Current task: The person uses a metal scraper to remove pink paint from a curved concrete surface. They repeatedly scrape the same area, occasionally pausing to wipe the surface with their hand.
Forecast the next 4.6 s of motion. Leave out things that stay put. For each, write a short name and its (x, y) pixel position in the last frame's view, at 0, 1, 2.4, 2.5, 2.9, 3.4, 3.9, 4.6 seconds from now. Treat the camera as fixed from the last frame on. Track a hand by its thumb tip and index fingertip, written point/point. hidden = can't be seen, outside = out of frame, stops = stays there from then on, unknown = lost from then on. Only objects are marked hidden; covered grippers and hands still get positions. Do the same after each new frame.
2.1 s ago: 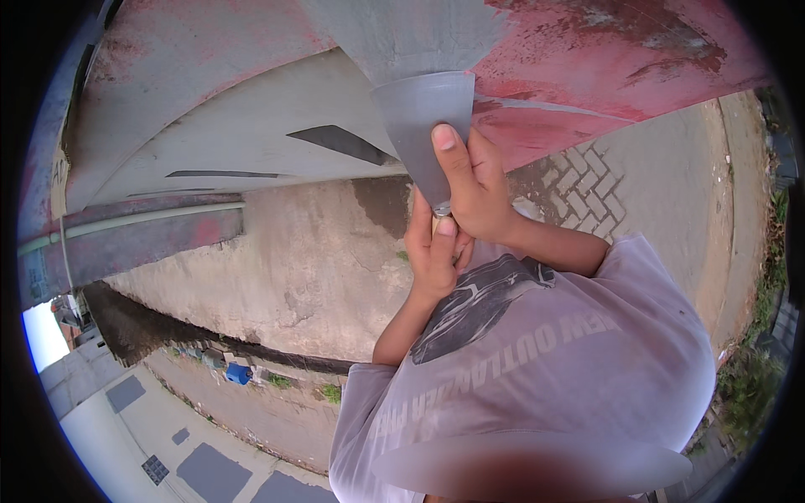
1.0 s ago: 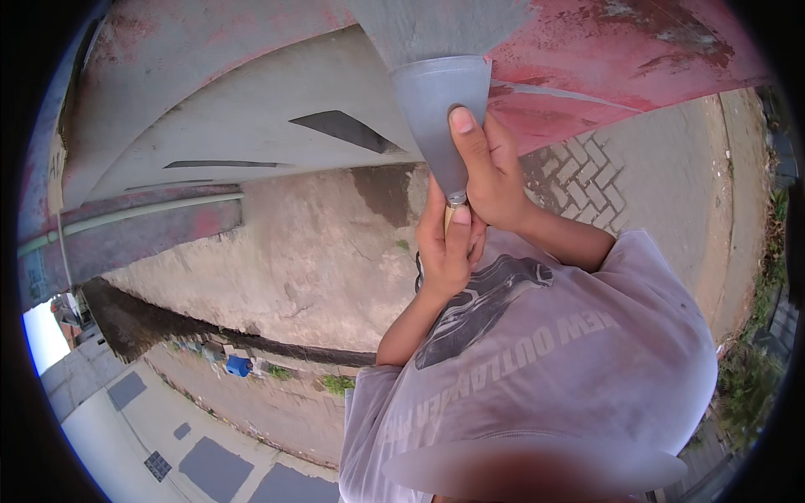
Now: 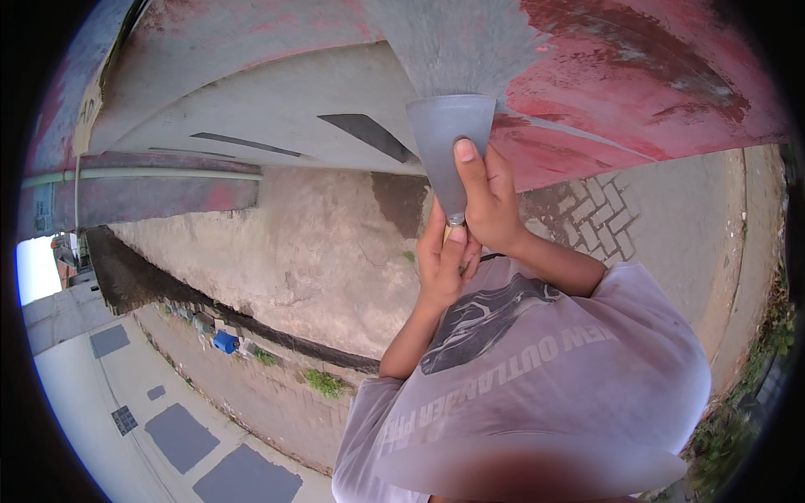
metal scraper with wooden handle: (450, 163) (453, 151) (457, 163) (459, 160) (453, 155) (478, 114) (408, 220) (390, 263)
left hand: (456, 225)/(451, 178) (459, 226)/(444, 173) (464, 236)/(451, 182) (465, 237)/(452, 182) (458, 222)/(452, 175) (477, 213)/(467, 140) (409, 239)/(403, 227) (394, 275)/(388, 266)
right hand: (467, 146)/(446, 164) (472, 138)/(447, 161) (477, 143)/(448, 159) (482, 146)/(451, 159) (473, 129)/(443, 147) (514, 100)/(461, 123) (554, 245)/(548, 242) (558, 293)/(557, 294)

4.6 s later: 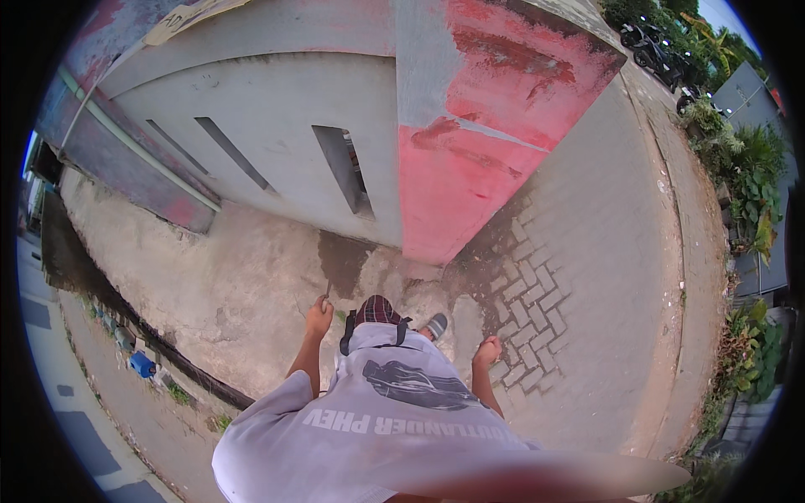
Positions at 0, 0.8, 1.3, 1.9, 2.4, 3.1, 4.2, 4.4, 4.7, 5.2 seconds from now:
metal scraper with wooden handle: (327, 293) (265, 360) (357, 251) (406, 166) (424, 120) (425, 107) (416, 96) (421, 106) stops
left hand: (329, 304)/(324, 297) (268, 360)/(273, 362) (354, 265)/(363, 264) (379, 150)/(390, 118) (415, 117)/(447, 89) (424, 100)/(450, 76) (426, 87)/(442, 63) (430, 96)/(447, 78) stops
right hand: (487, 341)/(486, 341) (445, 141)/(521, 96) (390, 269)/(404, 260) (411, 203)/(426, 163) (426, 152)/(447, 124) (430, 143)/(444, 119) (424, 139)/(438, 112) (426, 145)/(442, 121) stops

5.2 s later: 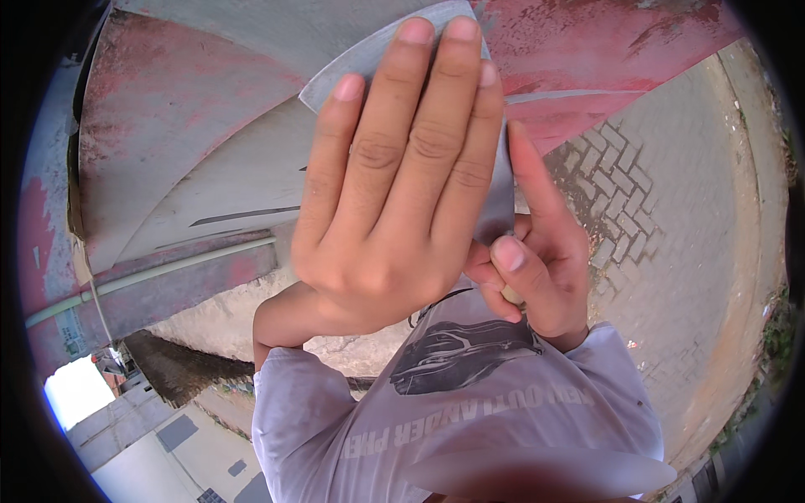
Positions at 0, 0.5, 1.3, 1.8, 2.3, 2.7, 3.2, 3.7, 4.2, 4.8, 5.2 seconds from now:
metal scraper with wooden handle: (448, 153) (443, 149) (448, 153) (433, 142) (453, 150) (450, 148) (456, 153) (463, 161) (447, 142) (455, 142) (453, 149)
left hand: (460, 124)/(469, 66) (447, 121)/(460, 57) (455, 129)/(474, 67) (427, 124)/(463, 60) (423, 131)/(467, 61) (399, 142)/(454, 56) (411, 138)/(479, 69) (438, 150)/(484, 107) (445, 126)/(471, 84) (457, 112)/(480, 71) (459, 133)/(488, 83)
right hand: (504, 243)/(490, 138) (506, 240)/(490, 133) (502, 237)/(483, 134) (499, 241)/(482, 130) (506, 239)/(487, 133) (505, 241)/(494, 125) (497, 232)/(487, 120) (499, 235)/(487, 156) (488, 231)/(481, 147) (491, 240)/(479, 145) (496, 238)/(491, 139)

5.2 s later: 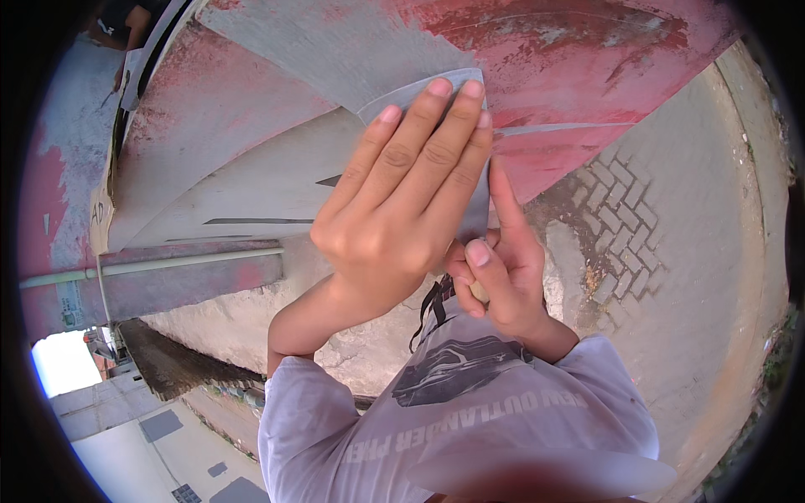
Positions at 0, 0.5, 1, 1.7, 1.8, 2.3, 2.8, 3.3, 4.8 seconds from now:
metal scraper with wooden handle: (448, 170) (458, 192) (457, 193) (454, 190) (447, 189) (448, 191) (450, 195) (452, 190) (433, 292)
left hand: (451, 156)/(477, 115) (460, 183)/(478, 153) (441, 188)/(470, 164) (443, 182)/(464, 157) (434, 182)/(464, 156) (440, 172)/(466, 149) (444, 180)/(464, 156) (452, 171)/(470, 147) (421, 291)/(452, 290)
right hand: (481, 249)/(484, 164) (477, 243)/(488, 184) (475, 245)/(480, 190) (479, 247)/(479, 184) (473, 248)/(470, 187) (476, 247)/(475, 182) (476, 253)/(474, 188) (475, 244)/(472, 174) unknown

